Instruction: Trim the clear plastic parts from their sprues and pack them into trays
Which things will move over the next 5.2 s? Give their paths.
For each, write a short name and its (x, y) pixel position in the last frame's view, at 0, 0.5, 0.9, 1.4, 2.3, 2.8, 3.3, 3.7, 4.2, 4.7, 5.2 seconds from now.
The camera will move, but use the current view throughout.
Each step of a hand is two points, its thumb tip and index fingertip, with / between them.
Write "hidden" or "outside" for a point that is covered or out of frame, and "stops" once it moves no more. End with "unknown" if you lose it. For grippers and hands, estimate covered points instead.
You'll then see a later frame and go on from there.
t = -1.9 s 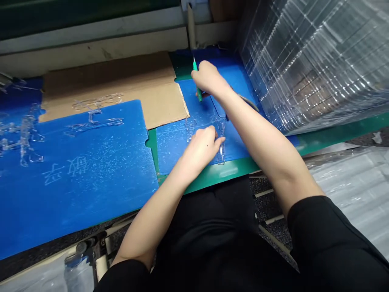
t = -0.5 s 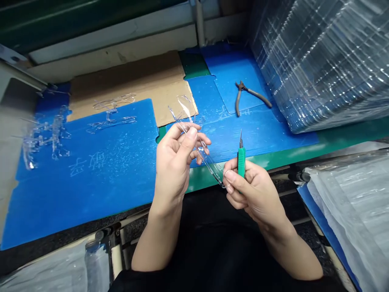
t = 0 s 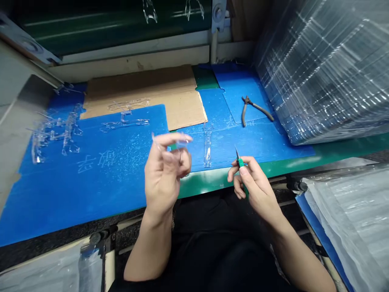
green utility knife: (241, 166) (238, 179) (239, 182) (243, 167) (249, 177) (237, 194) (237, 197) (235, 195) (232, 177) (246, 183) (263, 177)
clear plastic part: (172, 146) (201, 176) (203, 179) (207, 181) (212, 183) (222, 197) (224, 201) (223, 197) (226, 202) (191, 164) (210, 151)
left hand: (178, 150)/(191, 144) (210, 182)/(214, 176) (216, 183)/(218, 178) (223, 188)/(223, 183) (213, 190)/(218, 186) (216, 195)/(227, 203) (218, 198)/(227, 208) (217, 196)/(225, 204) (220, 195)/(225, 202) (167, 148)/(174, 150) (170, 158)/(172, 143)
right hand: (240, 166)/(235, 166) (241, 183)/(230, 174) (245, 186)/(233, 175) (247, 171)/(235, 164) (250, 182)/(239, 170) (238, 198)/(228, 174) (240, 201)/(227, 178) (238, 201)/(224, 179) (235, 185)/(223, 167) (229, 180)/(227, 176) (239, 171)/(237, 172)

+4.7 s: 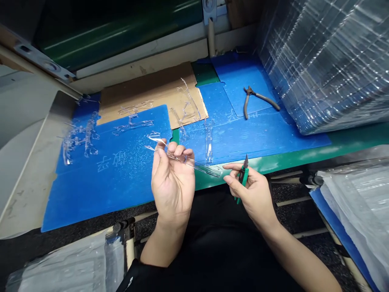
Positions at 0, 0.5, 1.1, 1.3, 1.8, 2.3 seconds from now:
green utility knife: (243, 177) (261, 170) (240, 174) (236, 184) (238, 188) (241, 192)
clear plastic part: (184, 159) (206, 146) (188, 168) (183, 171) (189, 175) (192, 177)
left hand: (160, 145)/(166, 146) (163, 155)/(166, 140) (211, 176)/(208, 175) (209, 182)/(205, 177) (212, 187)/(208, 183) (215, 192)/(212, 187)
right hand: (224, 174)/(224, 170) (236, 164)/(234, 166) (235, 178)/(232, 178) (233, 186)/(233, 194) (236, 189)/(233, 194) (238, 194)/(235, 198)

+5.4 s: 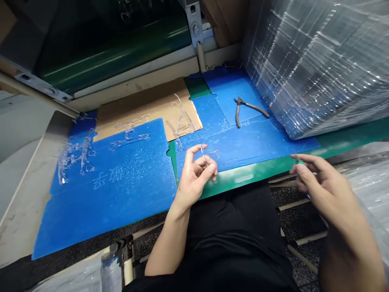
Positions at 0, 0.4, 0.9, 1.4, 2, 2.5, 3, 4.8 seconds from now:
green utility knife: (300, 165) (251, 181) (235, 190) (239, 190) (246, 171) (239, 201) (237, 202) hidden
clear plastic part: (204, 157) (202, 184) (195, 185) (198, 185) (216, 198) (225, 200) (223, 205) outside
left hand: (216, 164)/(209, 153) (205, 188)/(209, 185) (204, 191)/(209, 184) (208, 192)/(211, 186) (209, 199)/(221, 198) (217, 200)/(229, 209) (214, 201)/(228, 213) outside
right hand: (295, 164)/(292, 159) (250, 184)/(241, 177) (240, 195)/(229, 181) (243, 195)/(231, 182) (248, 177)/(235, 163) (243, 205)/(231, 189) (242, 207)/(228, 185) unknown

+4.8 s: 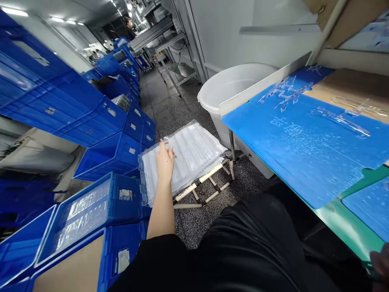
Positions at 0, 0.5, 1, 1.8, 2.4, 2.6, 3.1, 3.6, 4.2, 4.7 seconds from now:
clear plastic part: outside outside outside outside (388, 211) outside outside outside outside outside

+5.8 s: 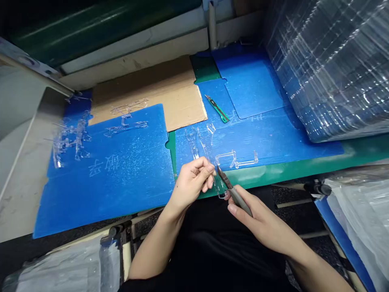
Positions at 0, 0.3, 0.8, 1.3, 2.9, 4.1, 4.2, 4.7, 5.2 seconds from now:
green utility knife: (217, 109) (217, 109) (217, 109) (217, 109) (217, 109) (234, 186) (232, 190) (237, 189) (233, 196)
grey-handled cutting pliers: (232, 191) (231, 188) (236, 188) (253, 176) (258, 94) (259, 99) stops
clear plastic part: (211, 162) (211, 162) (218, 165) (225, 158) (228, 151) (201, 161) (203, 161) (180, 170) (191, 191)
left hand: (215, 162)/(212, 175) (214, 165)/(212, 178) (223, 165)/(219, 179) (238, 153)/(227, 170) unknown
right hand: (227, 204)/(227, 205) (225, 201)/(224, 202) (231, 201)/(231, 207) (253, 186)/(249, 194) (253, 103)/(263, 96) (210, 201)/(211, 210) (207, 204)/(210, 212) (232, 187)/(225, 186) (236, 204)/(222, 191)

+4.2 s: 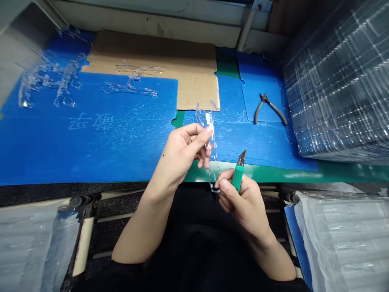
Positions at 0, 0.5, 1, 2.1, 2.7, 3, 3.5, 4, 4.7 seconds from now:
green utility knife: (238, 174) (240, 177) (237, 180) (240, 170) (232, 189) (234, 195) (232, 193) (248, 174) (305, 230)
clear plastic part: (210, 146) (189, 147) (190, 172) (193, 180) (210, 190) (209, 194) (207, 193) (210, 177) (269, 197)
left hand: (219, 127)/(210, 143) (196, 144)/(208, 148) (218, 177)/(218, 173) (224, 189)/(225, 185) (224, 188)/(227, 195) (225, 192)/(226, 200) (220, 192)/(223, 198) (227, 176)/(236, 178) (299, 233)/(296, 218)
right hand: (220, 179)/(218, 188) (241, 171)/(233, 170) (245, 185)/(234, 171) (249, 176)/(238, 165) (245, 196)/(236, 178) (246, 201)/(240, 177) (242, 201)/(239, 175) (249, 178)/(247, 162) (314, 232)/(308, 233)

